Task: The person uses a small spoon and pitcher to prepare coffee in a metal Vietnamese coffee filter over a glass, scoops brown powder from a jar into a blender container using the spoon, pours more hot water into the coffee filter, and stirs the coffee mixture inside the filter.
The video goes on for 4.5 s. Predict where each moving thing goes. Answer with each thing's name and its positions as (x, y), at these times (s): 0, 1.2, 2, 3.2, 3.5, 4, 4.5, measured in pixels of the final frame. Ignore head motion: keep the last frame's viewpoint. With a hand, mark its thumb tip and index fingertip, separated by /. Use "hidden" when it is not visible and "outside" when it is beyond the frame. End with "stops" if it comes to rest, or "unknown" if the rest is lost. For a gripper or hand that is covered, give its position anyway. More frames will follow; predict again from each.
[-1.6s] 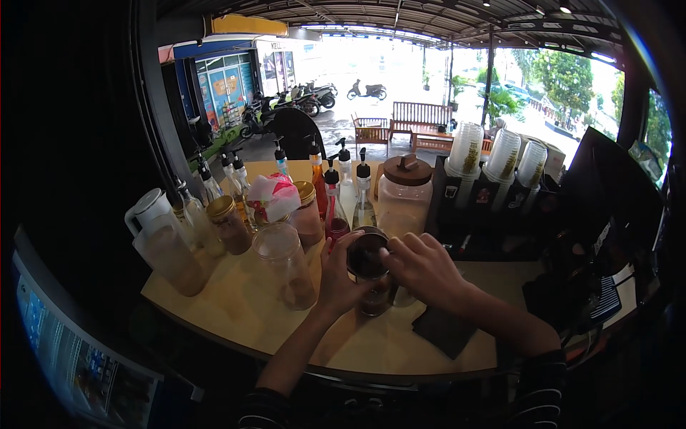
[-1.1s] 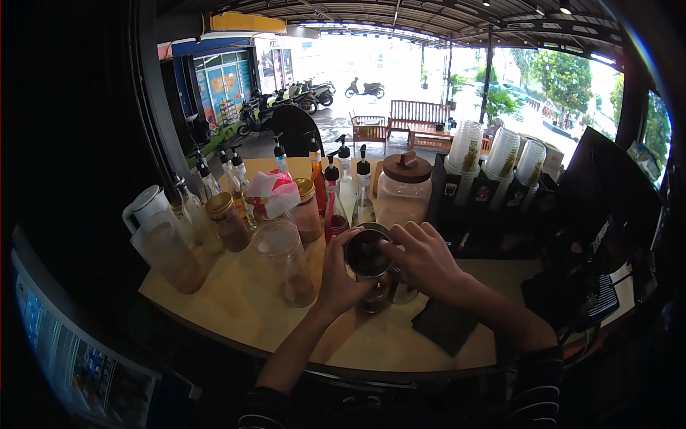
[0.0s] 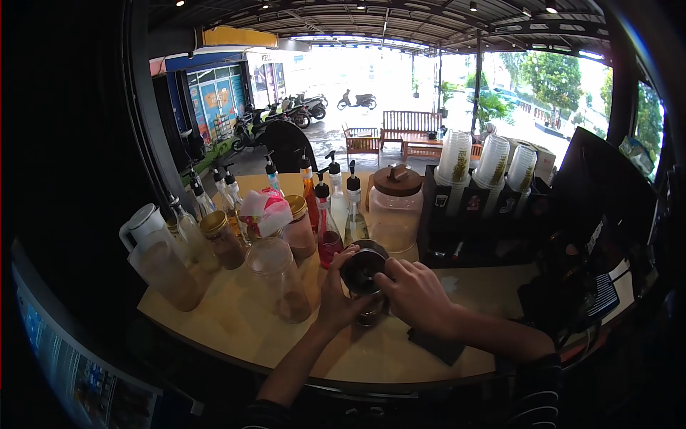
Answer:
small metal spoon: (374, 278) (375, 263) (377, 264) (374, 257) (378, 260) (374, 264) (373, 263)
left hand: (381, 294)/(355, 252) (385, 293)/(355, 249) (383, 284)/(350, 247) (389, 282)/(353, 245) (389, 285)/(358, 245) (383, 292)/(355, 248) (377, 291)/(352, 246)
right hand: (387, 296)/(382, 281) (388, 283)/(382, 268) (390, 283)/(384, 269) (383, 283)/(381, 265) (391, 279)/(389, 260) (388, 276)/(385, 261) (387, 276)/(381, 264)

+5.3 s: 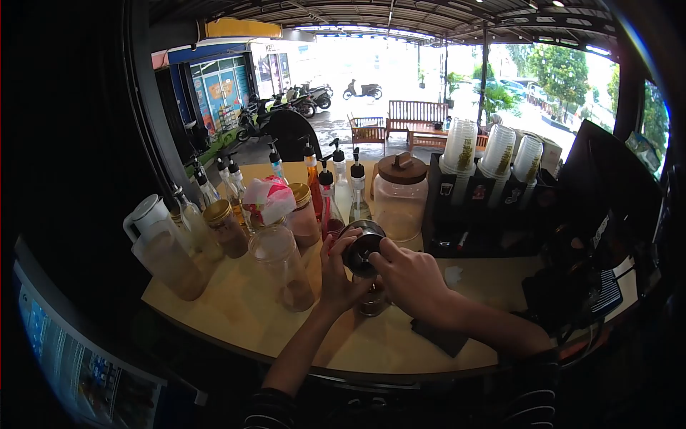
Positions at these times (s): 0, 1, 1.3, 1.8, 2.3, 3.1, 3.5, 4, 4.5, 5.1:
metal Vietnamese coffee filter: (363, 249) (367, 256) (366, 256) (361, 253) (363, 257) (370, 257) (370, 256) (368, 255) (368, 255) (373, 260)
right hand: (379, 287)/(381, 264) (391, 266)/(387, 254) (389, 269)/(385, 258) (389, 274)/(386, 259) (385, 277)/(379, 254) (392, 272)/(389, 256) (389, 275)/(387, 258) (395, 270)/(393, 256) (395, 275)/(391, 254) (395, 269)/(388, 253)

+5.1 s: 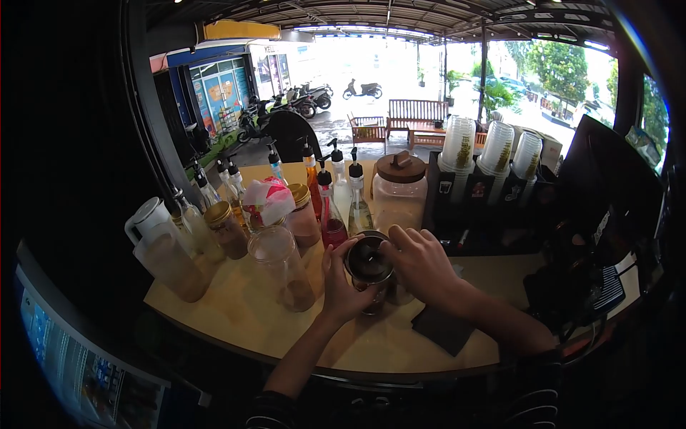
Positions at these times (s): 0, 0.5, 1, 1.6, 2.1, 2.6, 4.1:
small metal spoon: (378, 254) (379, 258) (386, 254) (390, 255) (377, 247) (338, 243) (333, 250)
small steel pitcher: (401, 293) (401, 293) (401, 293) (401, 293) (406, 281) (408, 275) (392, 230)
left hand: (384, 282)/(354, 241) (379, 284)/(356, 240) (375, 279)/(350, 236) (383, 285)/(359, 243) (380, 259)/(377, 248) (348, 247)/(350, 245) (333, 249)/(330, 242)
right hand: (393, 268)/(386, 252) (396, 273)/(387, 257) (406, 263)/(399, 252) (401, 257)/(395, 251) (382, 254)/(380, 238) (422, 278)/(421, 282) (401, 216)/(412, 214)

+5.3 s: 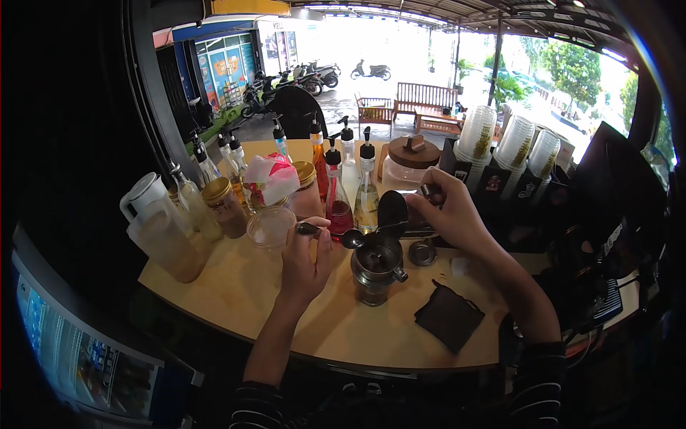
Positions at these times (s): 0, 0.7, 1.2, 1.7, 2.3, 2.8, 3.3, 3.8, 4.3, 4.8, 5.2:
metal Vietnamese coffee filter: (376, 260) (376, 260) (376, 260) (376, 260) (376, 260) (376, 260) (376, 260) (375, 252) (382, 247) stops
small metal spoon: (328, 234) (332, 237) (331, 238) (332, 241) (346, 233) (352, 239) (385, 254) (387, 268) (401, 269) (402, 265) (407, 259)
small steel pitcher: (406, 214) (411, 222) (422, 218) (423, 211) (432, 267) (422, 272) (426, 278) (433, 292) stops
left hand: (327, 234)/(324, 224) (331, 237)/(329, 227) (331, 240)/(329, 231) (332, 242)/(329, 233) (346, 234)/(349, 229) (353, 240)/(354, 235) (397, 273)/(398, 259) (390, 276)/(366, 233) (389, 276)/(372, 226) (384, 277)/(377, 225) (382, 276)/(380, 227)
right hand: (410, 200)/(421, 195) (415, 202)/(429, 200) (428, 199)/(444, 199) (430, 190)/(447, 189) (447, 249)/(452, 255) (437, 263)/(437, 269) (399, 275)/(397, 246) (396, 284)/(387, 267) (404, 273)/(401, 264) (402, 269)/(399, 261) (414, 259)/(409, 256)

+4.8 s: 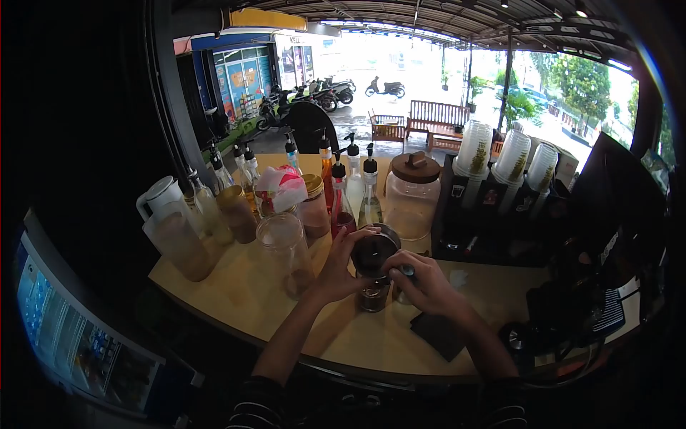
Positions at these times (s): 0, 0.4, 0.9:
small metal spoon: (392, 267) (397, 262) (464, 235)
left hand: (379, 281)/(373, 232) (377, 280)/(376, 234) (384, 261)/(366, 215)
right hand: (393, 271)/(390, 264) (403, 262)/(399, 260) (489, 235)/(477, 236)

